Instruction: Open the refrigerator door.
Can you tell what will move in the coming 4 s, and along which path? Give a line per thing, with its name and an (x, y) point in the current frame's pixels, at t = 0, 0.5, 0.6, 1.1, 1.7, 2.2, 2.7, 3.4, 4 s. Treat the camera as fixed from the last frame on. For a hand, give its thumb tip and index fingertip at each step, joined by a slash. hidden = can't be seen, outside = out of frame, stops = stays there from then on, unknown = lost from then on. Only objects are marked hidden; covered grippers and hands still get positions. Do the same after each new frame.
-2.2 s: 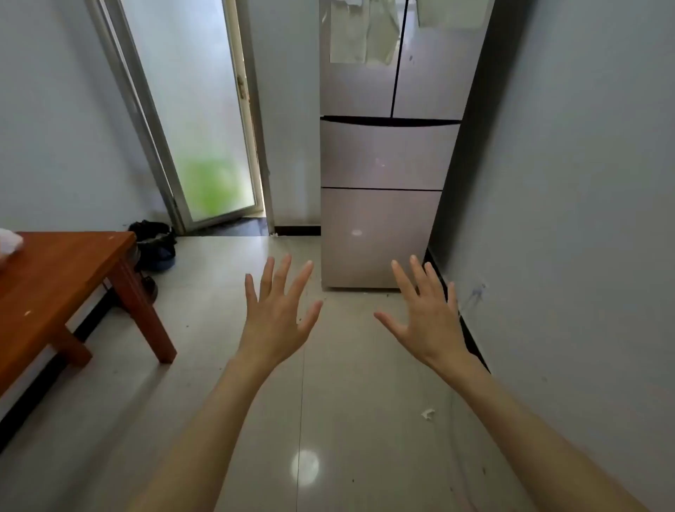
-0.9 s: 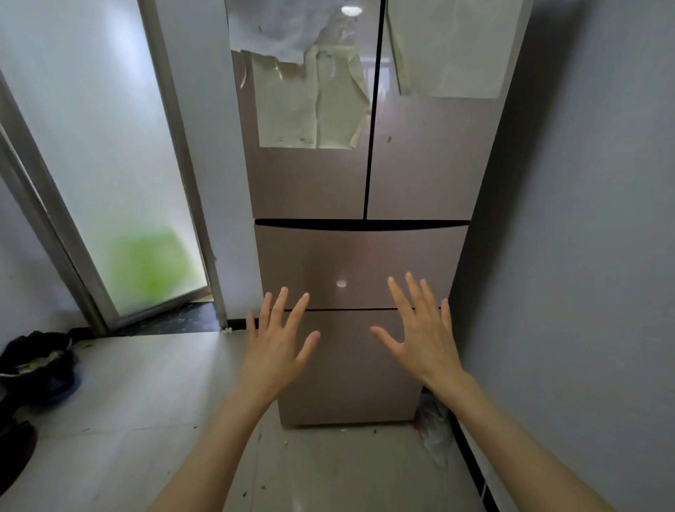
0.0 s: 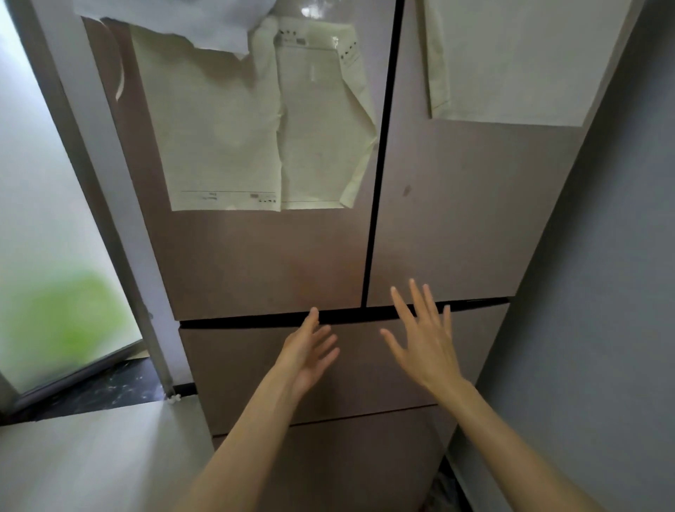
left upper fridge door with torn papers: (253, 158) (253, 158) (263, 165) (266, 168) (261, 185) (246, 200) (183, 243) outside outside
left hand: (320, 311)/(319, 321) (316, 283)/(328, 294) (318, 285)/(329, 294) (328, 286)/(334, 298) (319, 313)/(328, 327) (290, 359)/(292, 370) (172, 482)/(175, 438) outside outside
right hand: (381, 326)/(395, 283) (387, 282)/(402, 242) (388, 282)/(403, 242) (387, 285)/(401, 243) (381, 279)/(393, 249) (344, 308)/(369, 286) (289, 422)/(326, 350) (87, 429)/(86, 356) (9, 474)/outside

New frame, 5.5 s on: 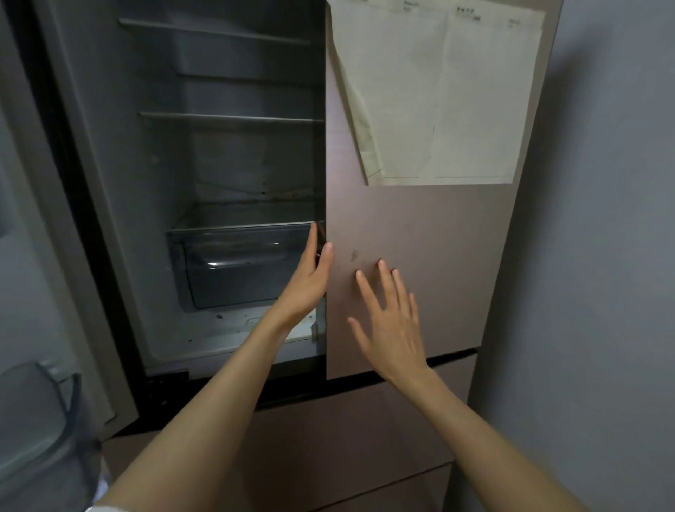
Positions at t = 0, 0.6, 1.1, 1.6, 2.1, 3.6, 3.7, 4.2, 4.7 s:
right upper fridge door with paper sheet: (422, 185) (423, 190) (468, 225) (608, 223) (613, 187) (531, 208) stops
clear plastic fridge drawer: (248, 266) (248, 266) (248, 266) (248, 266) (248, 266) (248, 266) (248, 266) (248, 266) (297, 267)
left hand: (334, 240)/(314, 218) (344, 260)/(321, 226) (471, 355)/(449, 289) (582, 390)/(573, 316) (641, 372)/outside (299, 282)/(285, 261) (283, 266)/(271, 257) (252, 235)/(257, 237) (245, 236)/(260, 241)
right hand: (349, 317)/(361, 268) (343, 323)/(373, 271) (473, 391)/(495, 329) (655, 406)/outside outside (365, 283)/(380, 265) (363, 267)/(373, 259) (358, 222)/(355, 229) (366, 231)/(364, 233)

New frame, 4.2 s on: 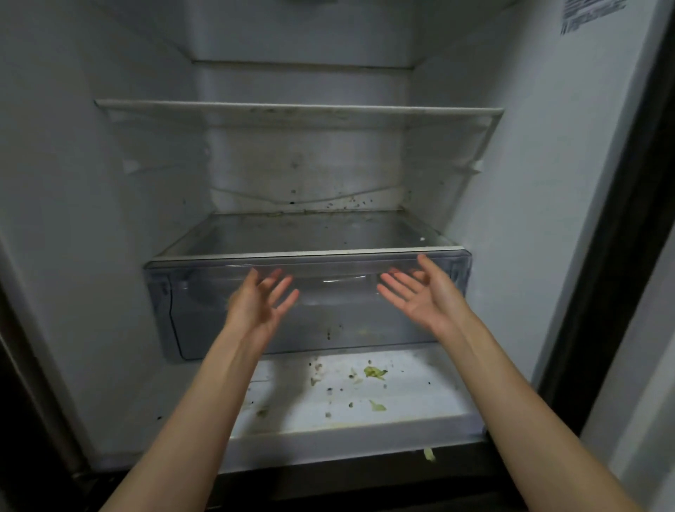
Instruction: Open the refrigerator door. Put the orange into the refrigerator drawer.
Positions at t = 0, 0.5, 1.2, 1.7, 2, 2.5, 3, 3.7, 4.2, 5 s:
clear plastic fridge drawer: (311, 304) (314, 321) (315, 366) (318, 377) (318, 377) hidden hidden hidden hidden hidden
left hand: (257, 269)/(267, 270) (240, 276)/(259, 286) (226, 312)/(256, 313) outside outside unknown
right hand: (408, 257)/(402, 267) (419, 274)/(415, 278) (439, 308)/(433, 315) outside outside unknown

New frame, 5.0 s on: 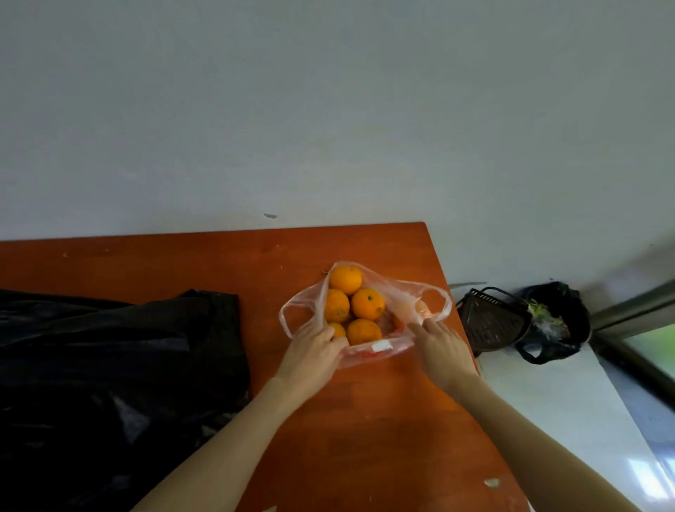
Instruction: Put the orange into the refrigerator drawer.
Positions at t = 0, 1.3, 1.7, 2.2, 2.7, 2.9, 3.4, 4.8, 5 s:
clear plastic bag with red print: (364, 315) (354, 343) stops
orange: (335, 333) (335, 333) (331, 372) (325, 372) (387, 445) (438, 505) outside hidden hidden
orange: (364, 334) (364, 334) (356, 353) (377, 365) (531, 509) outside hidden hidden hidden
left hand: (337, 358)/(341, 357) (341, 395)/(334, 374) (345, 382)/(333, 352) (344, 380)/(322, 343) (410, 459)/(384, 407) outside/(441, 466) outside unknown
right hand: (421, 341)/(409, 320) (388, 370)/(391, 362) (352, 368)/(365, 342) (361, 377)/(376, 332) (471, 464)/(502, 427) outside outside unknown

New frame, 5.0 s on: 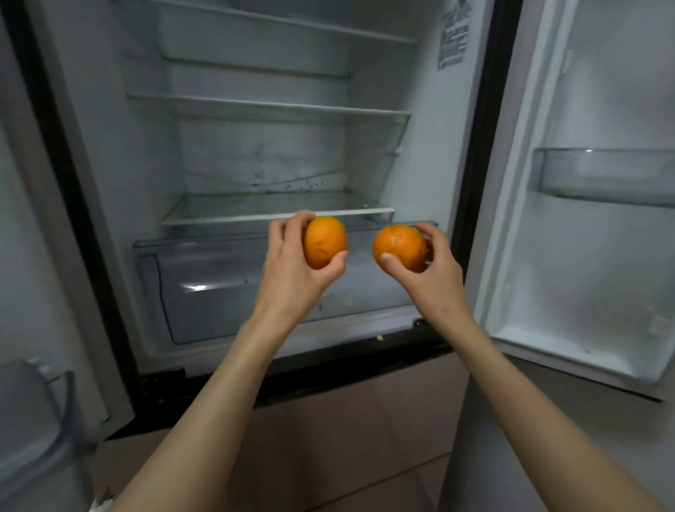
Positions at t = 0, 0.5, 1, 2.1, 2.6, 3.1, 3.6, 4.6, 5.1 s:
orange: (324, 242) (331, 216) (317, 255) stops
orange: (400, 249) (381, 207) (341, 290) stops
left hand: (344, 254)/(317, 216) (359, 206)/(338, 192) (353, 217)/(340, 237) unknown
right hand: (382, 254)/(410, 223) (372, 207)/(381, 193) (371, 213)/(376, 231) unknown

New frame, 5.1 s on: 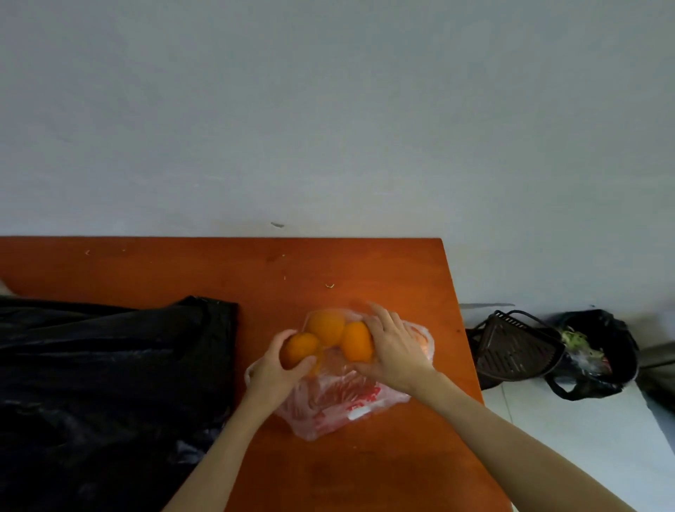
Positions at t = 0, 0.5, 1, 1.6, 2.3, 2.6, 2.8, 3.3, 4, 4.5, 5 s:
orange: (301, 352) (372, 437) outside hidden hidden hidden hidden hidden hidden hidden hidden
orange: (358, 342) outside hidden hidden hidden hidden hidden hidden hidden hidden hidden
left hand: (315, 354)/(300, 326) (388, 443)/(376, 385) outside unknown
right hand: (348, 362)/(357, 311) outside/(529, 493) unknown

